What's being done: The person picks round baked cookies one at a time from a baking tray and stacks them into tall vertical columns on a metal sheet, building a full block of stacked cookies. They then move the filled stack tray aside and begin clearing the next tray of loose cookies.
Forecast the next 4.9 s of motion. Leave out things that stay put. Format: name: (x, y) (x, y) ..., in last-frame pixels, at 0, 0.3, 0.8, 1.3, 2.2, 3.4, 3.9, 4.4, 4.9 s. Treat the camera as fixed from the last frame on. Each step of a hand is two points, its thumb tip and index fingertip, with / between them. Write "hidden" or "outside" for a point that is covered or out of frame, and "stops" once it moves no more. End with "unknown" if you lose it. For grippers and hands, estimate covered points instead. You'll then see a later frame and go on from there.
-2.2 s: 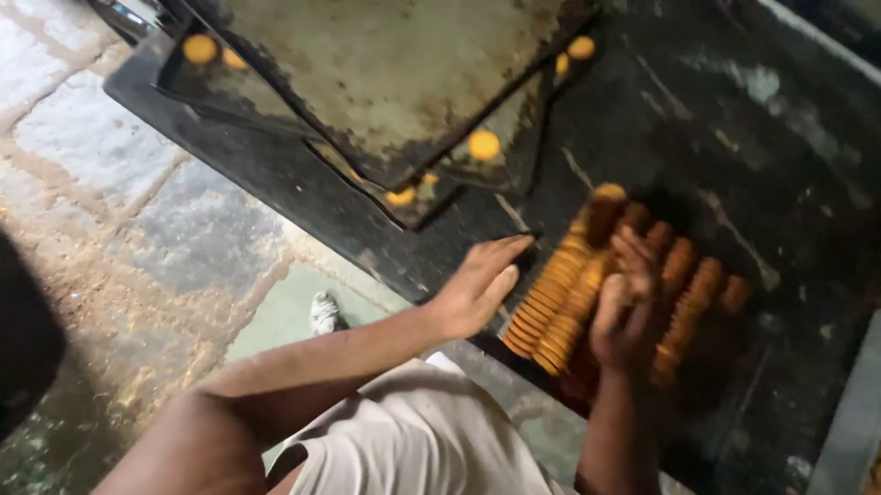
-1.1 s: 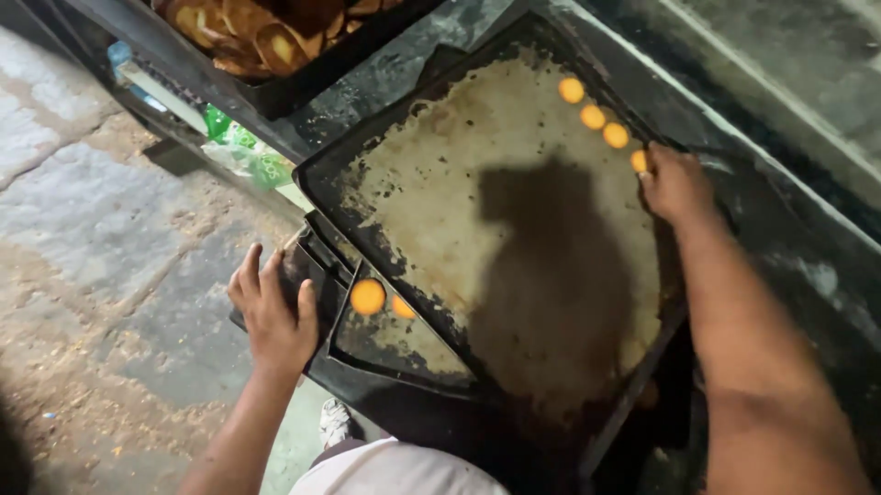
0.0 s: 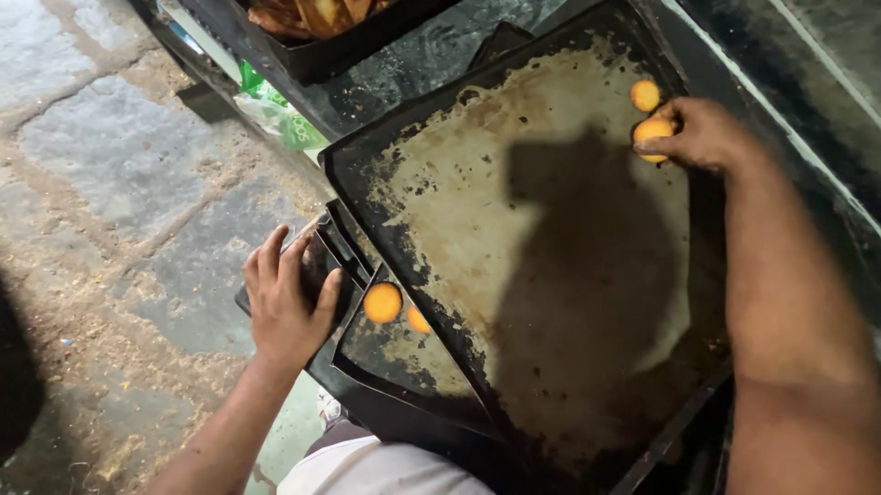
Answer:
short stack of round cookies: (654, 138) (648, 103) (645, 226) outside outside outside outside outside outside
left hand: (336, 275)/(302, 237) (335, 275)/(304, 236) (347, 256)/(320, 218) (375, 280)/(362, 236) outside (523, 392)/(531, 370) unknown
right hand: (642, 147)/(660, 110) (628, 115)/(650, 86) (623, 241)/(648, 214) (657, 476)/(718, 463) outside outside outside outside outside

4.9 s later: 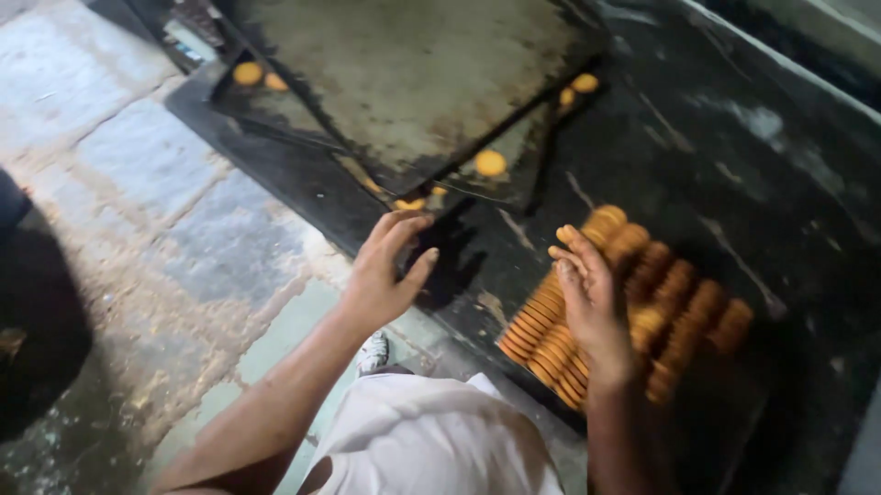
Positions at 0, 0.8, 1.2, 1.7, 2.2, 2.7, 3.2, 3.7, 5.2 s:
worn baking tray with blackened edges: (406, 58) (499, 73) (525, 61) (646, 127) outside outside outside outside hidden
left hand: (432, 253)/(426, 220) (333, 201)/(322, 172) (299, 180)/(288, 152) (346, 176)/(350, 154) (615, 370)/(647, 359) outside (538, 480)/(529, 459) outside/(526, 488) outside
right hand: (562, 265)/(565, 233) (526, 202)/(532, 180) (569, 163)/(553, 159) (723, 322)/(749, 277) outside outside outside outside outside

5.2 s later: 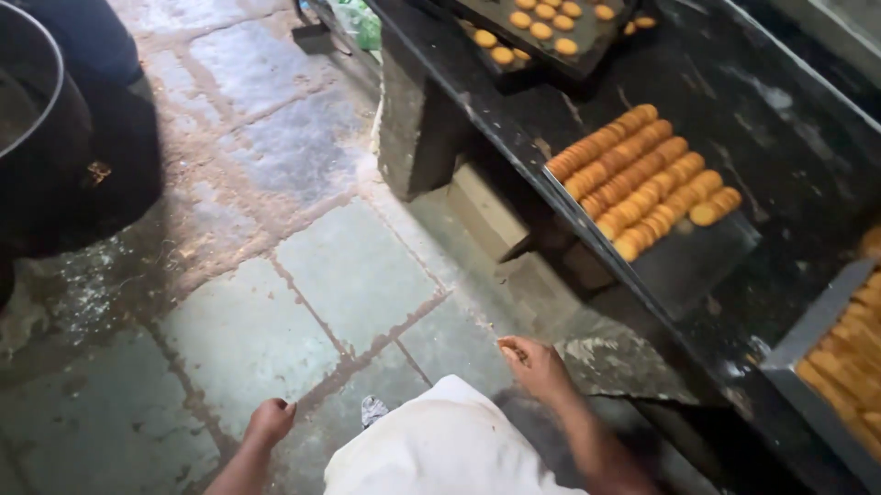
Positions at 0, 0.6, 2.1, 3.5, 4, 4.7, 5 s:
tall stack of round cookies: hidden hidden (501, 51) (521, 52) (559, 41) (532, 50) (547, 62)
small stack of round cookies: hidden hidden (483, 49) (493, 43) (521, 66) (507, 44) (507, 48)
left hand: (300, 400)/(292, 406) (387, 185)/(387, 186) (478, 61)/(485, 53) (487, 56)/(500, 45) (510, 76)/(527, 59) (499, 55)/(515, 34) (497, 58)/(511, 44)
right hand: (507, 350)/(503, 341) (502, 151)/(499, 144) (498, 68)/(507, 57) (514, 69)/(531, 57) (549, 56)/(566, 50) (521, 72)/(533, 50) (542, 80)/(556, 58)

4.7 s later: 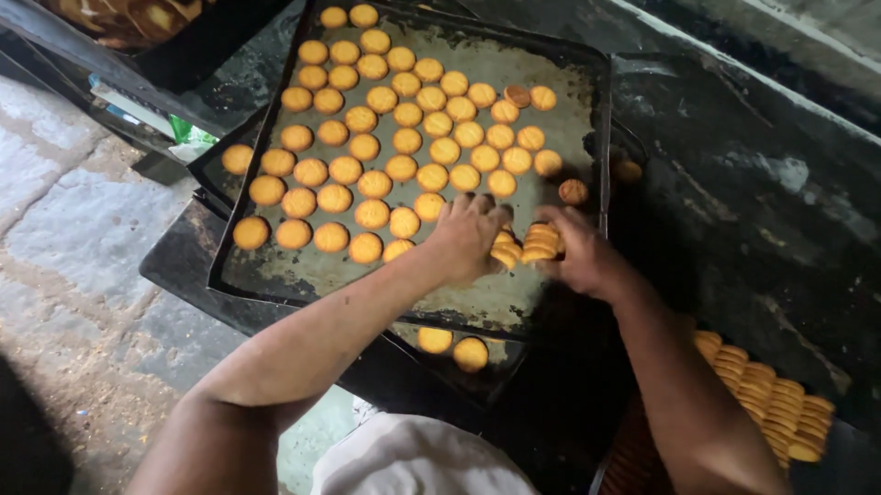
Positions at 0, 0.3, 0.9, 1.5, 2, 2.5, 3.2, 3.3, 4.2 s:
tall stack of round cookies: (542, 242) (558, 226) (542, 197) (592, 262) outside outside outside outside outside
small stack of round cookies: (505, 249) (504, 244) (511, 226) (513, 256) (528, 272) (795, 464) (775, 466) (781, 467) (784, 458)
left hand: (501, 269)/(508, 222) (496, 264)/(504, 227) (502, 245)/(508, 200) (498, 271)/(525, 229) (518, 282)/(555, 242) (770, 477)/(814, 454) (751, 474)/(807, 445) (765, 481)/(812, 444) outside/(763, 440)
right hand: (535, 268)/(535, 222) (557, 244)/(563, 202) (543, 221)/(547, 169) (569, 286)/(597, 237) outside/(745, 488) outside outside/(790, 494) outside/(789, 492) outside/(819, 472)

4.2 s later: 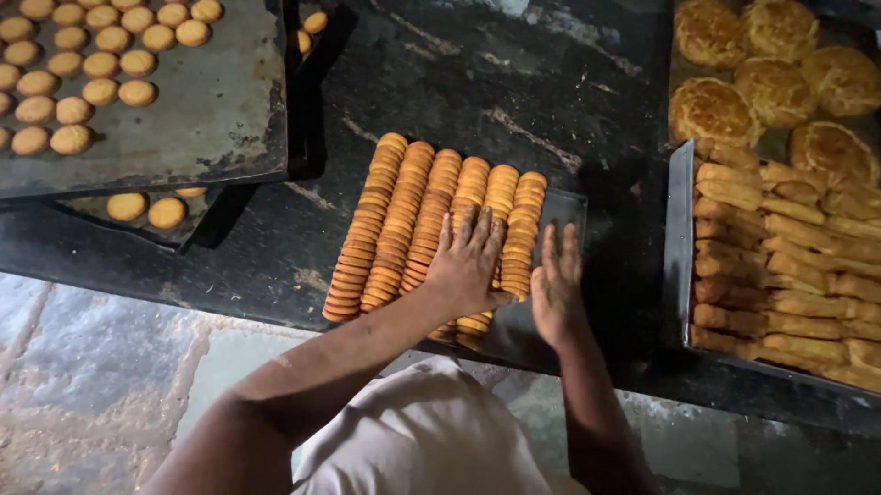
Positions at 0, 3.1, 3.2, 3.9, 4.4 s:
dark baking tray of round cookies: (124, 80) (65, 49) (105, 72) (163, 81) (163, 81)
left hand: (510, 300)/(497, 219) (284, 188)/(260, 130) (239, 195)/(223, 146) (183, 125)/(177, 119) (199, 144)/(184, 107)

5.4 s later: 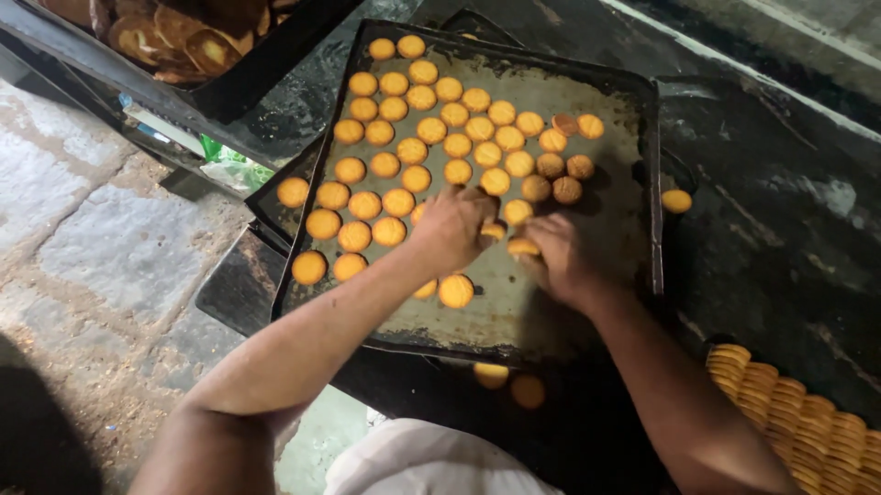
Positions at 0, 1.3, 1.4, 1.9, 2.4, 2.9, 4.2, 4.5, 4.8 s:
tall stack of round cookies: (523, 247) (527, 219) (530, 229) (592, 208) (578, 232) (557, 210) (570, 271) (563, 269) (561, 285)
small stack of round cookies: (491, 231) (495, 214) (495, 216) (556, 227) (542, 244) (519, 200) (518, 271) (519, 274) (514, 279)
left hand: (491, 241)/(490, 220) (492, 226)/(504, 192) (493, 231)/(503, 189) (547, 246)/(563, 212) (537, 265)/(553, 233) (515, 227)/(520, 181) (504, 294)/(526, 243) (509, 304)/(530, 242) (508, 304)/(525, 235)
right hand: (518, 262)/(518, 241) (520, 234)/(531, 197) (525, 242)/(539, 199) (599, 218)/(590, 194) (578, 259)/(569, 223) (560, 229)/(553, 189) (576, 296)/(561, 247) (574, 298)/(550, 241) (552, 307)/(560, 254)

